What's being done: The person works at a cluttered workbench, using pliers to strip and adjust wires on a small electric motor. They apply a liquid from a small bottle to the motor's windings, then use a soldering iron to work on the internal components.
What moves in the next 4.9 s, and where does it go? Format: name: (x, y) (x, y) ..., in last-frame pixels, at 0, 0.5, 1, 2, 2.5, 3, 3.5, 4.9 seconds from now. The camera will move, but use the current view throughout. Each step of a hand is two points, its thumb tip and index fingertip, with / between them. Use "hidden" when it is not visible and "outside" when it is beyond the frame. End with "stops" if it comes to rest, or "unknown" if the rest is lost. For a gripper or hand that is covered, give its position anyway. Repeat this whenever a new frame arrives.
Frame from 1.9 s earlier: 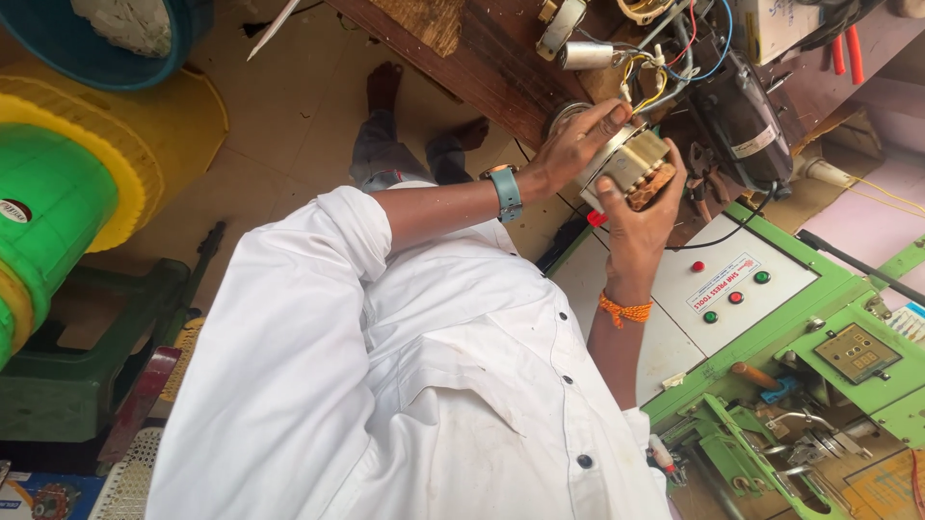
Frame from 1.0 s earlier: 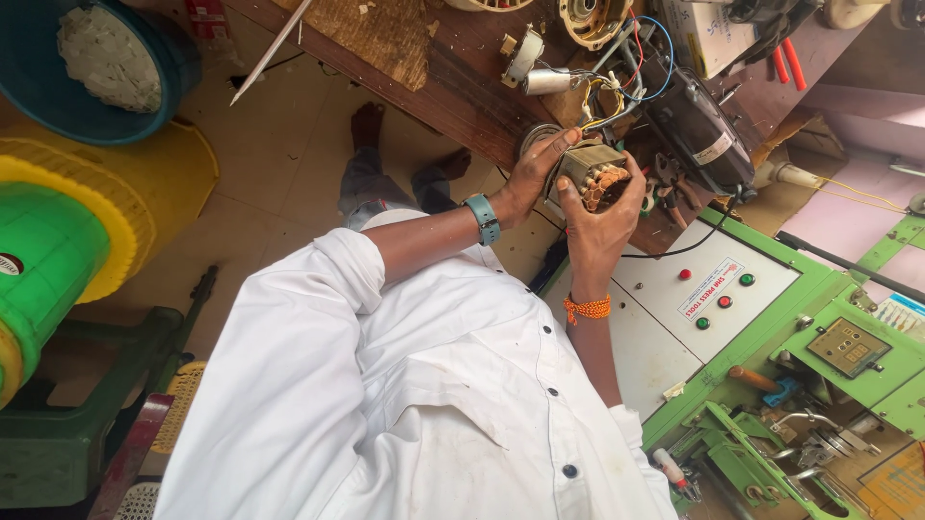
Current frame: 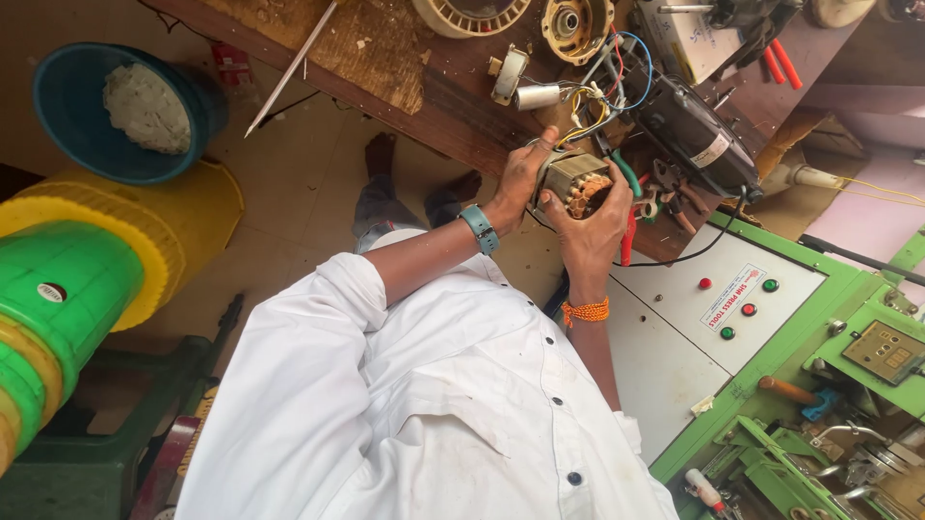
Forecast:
motor stator with copper windings: (574, 185) (600, 187) (595, 183) (591, 162) (595, 160) (597, 161) (581, 162) (554, 161)
left hand: (548, 130)/(571, 155) (566, 117)/(585, 156) (555, 120)/(571, 141) (551, 89)/(578, 114) (546, 94)/(576, 105) (547, 96)/(575, 113) (540, 101)/(560, 122) (511, 90)/(555, 85)
right hand: (545, 193)/(608, 163) (575, 187)/(630, 165) (565, 185)/(619, 161) (591, 161)/(616, 142) (586, 156)/(624, 132) (569, 163)/(631, 133) (556, 167)/(609, 141) (592, 179)/(611, 135)

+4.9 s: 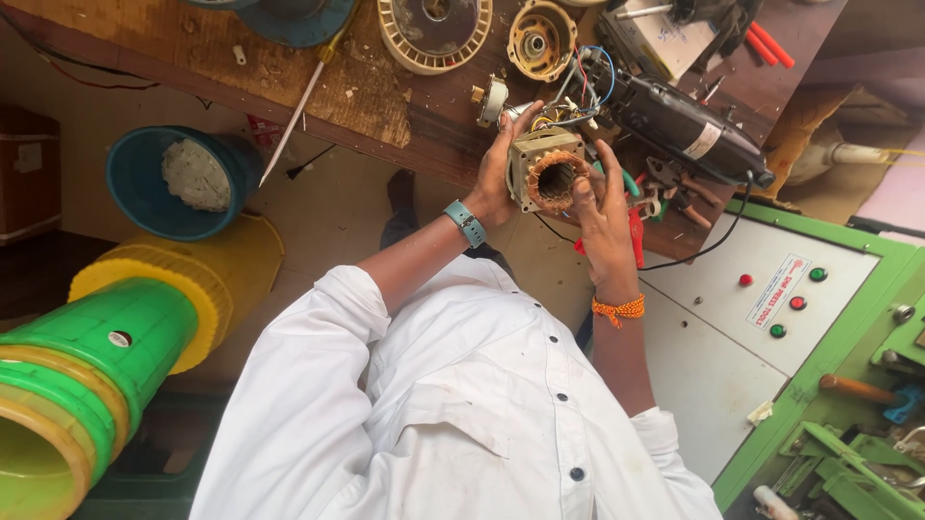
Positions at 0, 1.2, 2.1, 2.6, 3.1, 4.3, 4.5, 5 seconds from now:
motor stator with copper windings: (549, 172) (526, 184) (521, 180) (527, 180) (524, 185) (544, 183) stops
motor rotor with steel shaft: (673, 9) hidden hidden hidden hidden hidden hidden (692, 181)
left hand: (501, 112)/(544, 101) (518, 183)/(511, 145) (512, 177)/(490, 135) (527, 220)/(514, 146) (523, 222)/(521, 156) (482, 191)/(477, 164) (409, 191)/(406, 177) (561, 485)/(589, 483)
right hand: (579, 182)/(601, 140) (546, 186)/(574, 144) (549, 181)/(564, 151) (618, 210)/(612, 201) (622, 215)/(615, 206) (633, 23)/outside (666, 0)/outside (767, 180)/(774, 180)

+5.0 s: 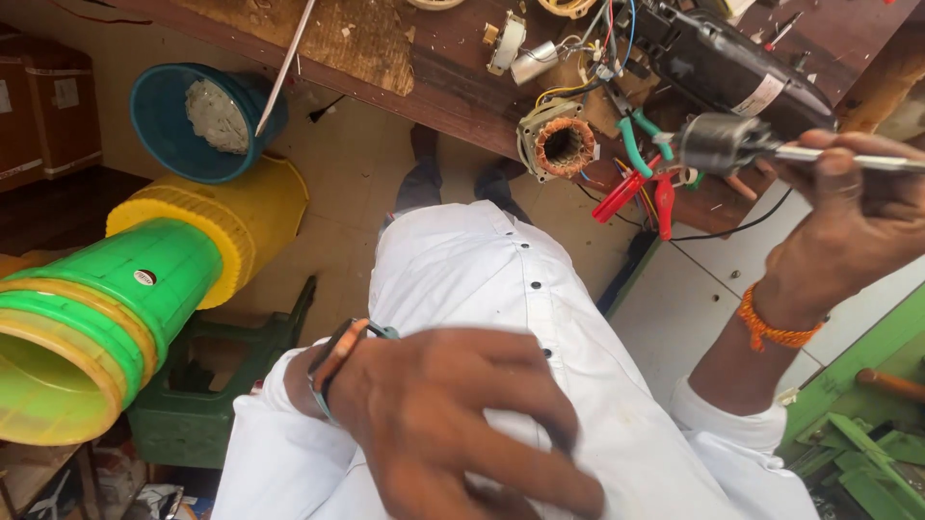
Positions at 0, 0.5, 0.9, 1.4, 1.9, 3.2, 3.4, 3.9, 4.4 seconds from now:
motor rotor with steel shaft: (730, 144) (605, 161) (576, 149) (568, 144) (565, 142) (572, 147) (571, 148) (571, 156) (575, 157)
left hand: (514, 487)/(544, 488) (473, 244)/(477, 223) (379, 211)/(377, 196) (376, 212)/(376, 199) (534, 186)/(535, 105) (557, 186)/(586, 91) (554, 188)/(586, 92) (554, 192)/(587, 108) (557, 189)/(581, 115)
right hand: (830, 145)/(840, 145) (662, 174)/(673, 171) (599, 161)/(612, 154) (589, 159)/(600, 146) (588, 160)/(597, 149) (595, 173)/(616, 177) (583, 173)/(619, 181) (588, 184)/(607, 173) (596, 184)/(611, 187)

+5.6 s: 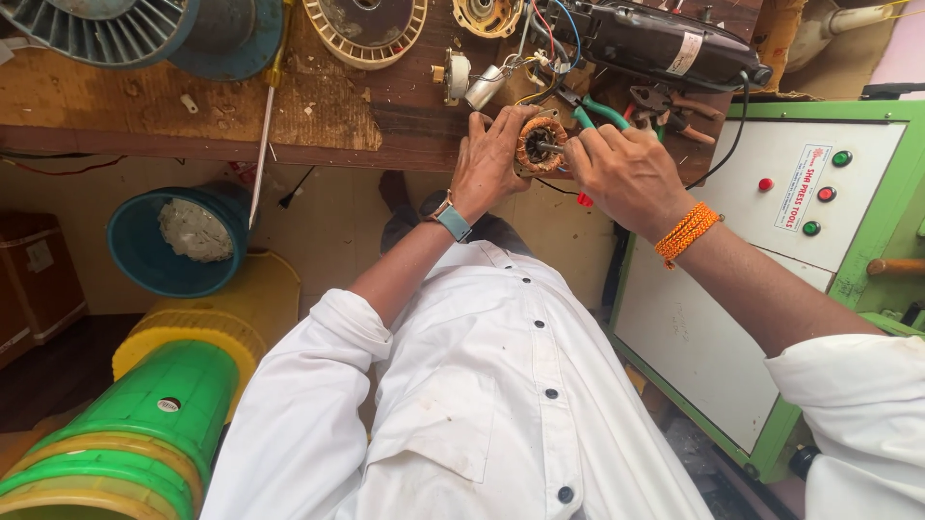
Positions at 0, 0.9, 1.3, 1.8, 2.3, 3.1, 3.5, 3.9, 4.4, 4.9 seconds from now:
left hand: (523, 186)/(535, 113) (520, 188)/(531, 114) (520, 190)/(532, 115) (526, 187)/(535, 113) (523, 188)/(531, 113) (495, 154)/(492, 126) (486, 154)/(484, 134) (472, 156)/(477, 147) (470, 154)/(473, 153) (457, 170)/(471, 158)
right hand: (581, 155)/(587, 153) (559, 160)/(582, 157) (583, 163)/(570, 143) (571, 169)/(588, 145) (573, 165)/(582, 156) (560, 171)/(562, 144) (565, 164)/(561, 148) (563, 157)/(575, 144) (583, 153)/(586, 139) (588, 153)/(589, 133)

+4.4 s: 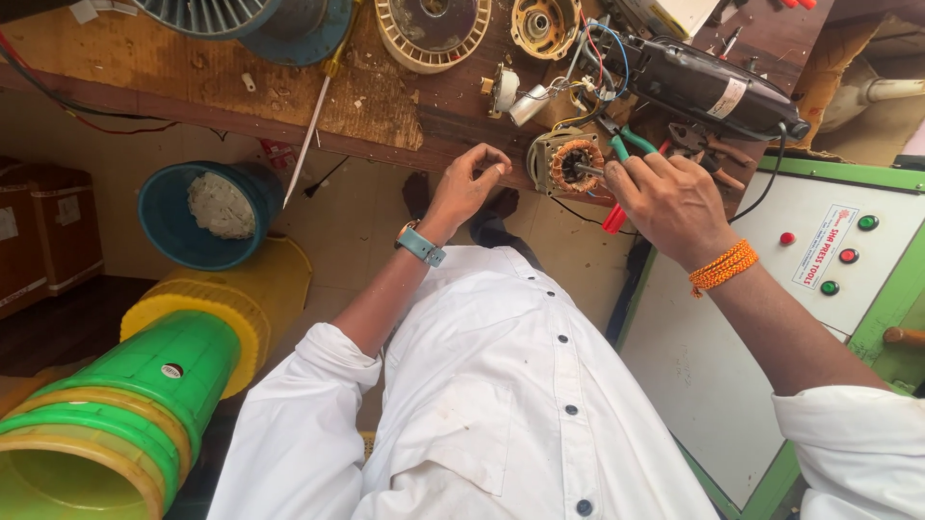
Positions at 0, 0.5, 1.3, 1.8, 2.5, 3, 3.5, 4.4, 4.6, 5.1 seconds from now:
left hand: (501, 169)/(504, 169) (486, 183)/(501, 173) (486, 189)/(508, 176) (494, 190)/(517, 178) (530, 192)/(533, 144) (567, 213)/(560, 124) (560, 207)/(562, 135) (561, 209)/(562, 131) (552, 187)/(539, 125) (599, 89)/(588, 2)
right hand: (614, 182)/(619, 169) (619, 183)/(622, 164) (620, 181)/(622, 168) (613, 189)/(625, 167) (626, 189)/(627, 167) (610, 184)/(631, 179) (610, 190)/(618, 174) (638, 181)/(645, 173) (676, 191)/(678, 187) (686, 208)/(675, 207)

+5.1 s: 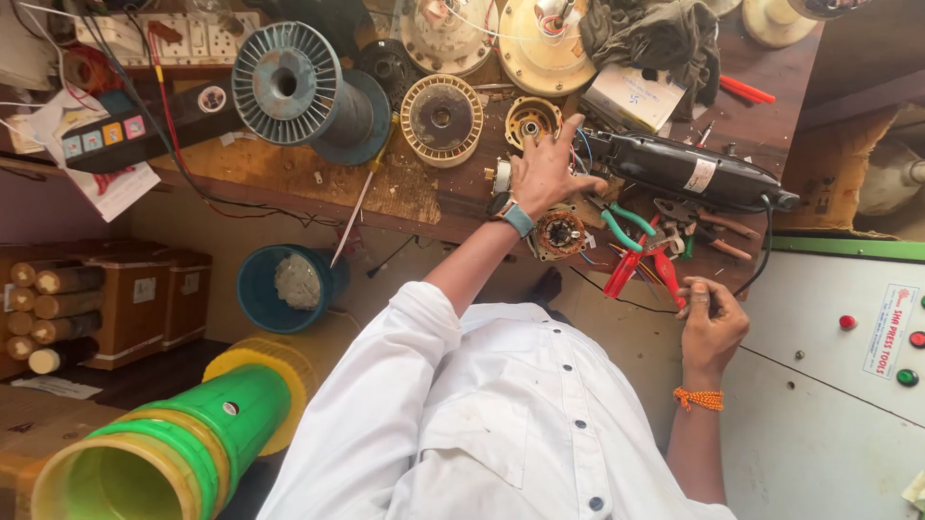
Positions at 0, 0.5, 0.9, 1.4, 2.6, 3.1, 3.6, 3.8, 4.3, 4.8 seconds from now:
motor rotor with steel shaft: (561, 234) (561, 234) (561, 234) (553, 230) (543, 233) (534, 234) (538, 233) (546, 232) (553, 229) (553, 229)
bundle of coloured wires: (578, 147) (538, 139) stops
left hand: (598, 181)/(580, 117) (527, 150)/(532, 109) (520, 154)/(501, 114) (523, 241)/(521, 213) (508, 247)/(514, 226) (509, 249)/(507, 227) (514, 246)/(516, 229) (517, 246)/(519, 230) (511, 227)/(499, 211) (331, 285)/(338, 271)
right hand: (697, 282)/(688, 282) (705, 295)/(694, 293) (690, 269)/(679, 269) (659, 241)/(649, 241) (690, 247)/(674, 255) (683, 257)/(668, 264) (688, 255)/(672, 260) (688, 255)/(671, 262) (704, 250)/(690, 252) (741, 193)/(712, 210)

